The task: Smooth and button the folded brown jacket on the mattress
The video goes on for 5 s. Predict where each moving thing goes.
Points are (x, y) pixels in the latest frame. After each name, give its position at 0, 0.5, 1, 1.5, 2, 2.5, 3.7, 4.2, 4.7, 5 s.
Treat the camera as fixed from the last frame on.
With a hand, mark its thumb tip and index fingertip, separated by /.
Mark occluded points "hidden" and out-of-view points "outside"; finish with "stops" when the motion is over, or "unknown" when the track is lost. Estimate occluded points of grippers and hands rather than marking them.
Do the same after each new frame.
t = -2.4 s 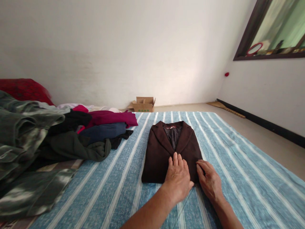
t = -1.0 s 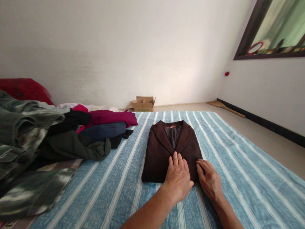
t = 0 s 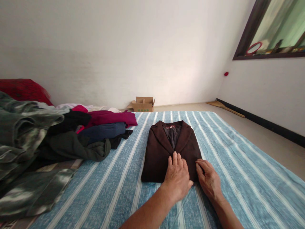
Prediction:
left hand: (194, 182)/(185, 160) (184, 167)/(182, 158) (180, 164)/(175, 152) (185, 174)/(178, 151) (184, 177)/(179, 153) unknown
right hand: (197, 165)/(194, 162) (197, 165)/(194, 162) (198, 165)/(195, 162) (199, 164)/(196, 162) (191, 174)/(191, 169) (193, 174)/(193, 171) (195, 175)/(193, 177) (195, 173)/(191, 175) (195, 174)/(191, 174) (193, 173)/(188, 174)

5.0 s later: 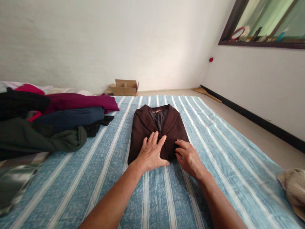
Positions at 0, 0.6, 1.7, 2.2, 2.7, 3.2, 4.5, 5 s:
right hand: (178, 153)/(173, 154) (183, 150)/(181, 154) (183, 151)/(181, 154) (179, 151)/(177, 153) (182, 152)/(177, 152) (179, 152)/(175, 155) (180, 153)/(178, 150) (180, 152)/(176, 152)

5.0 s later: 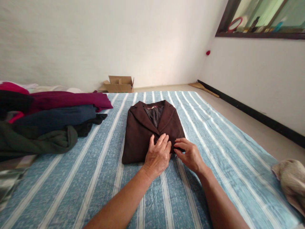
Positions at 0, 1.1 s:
right hand: (175, 149)/(172, 149) (186, 141)/(185, 144)

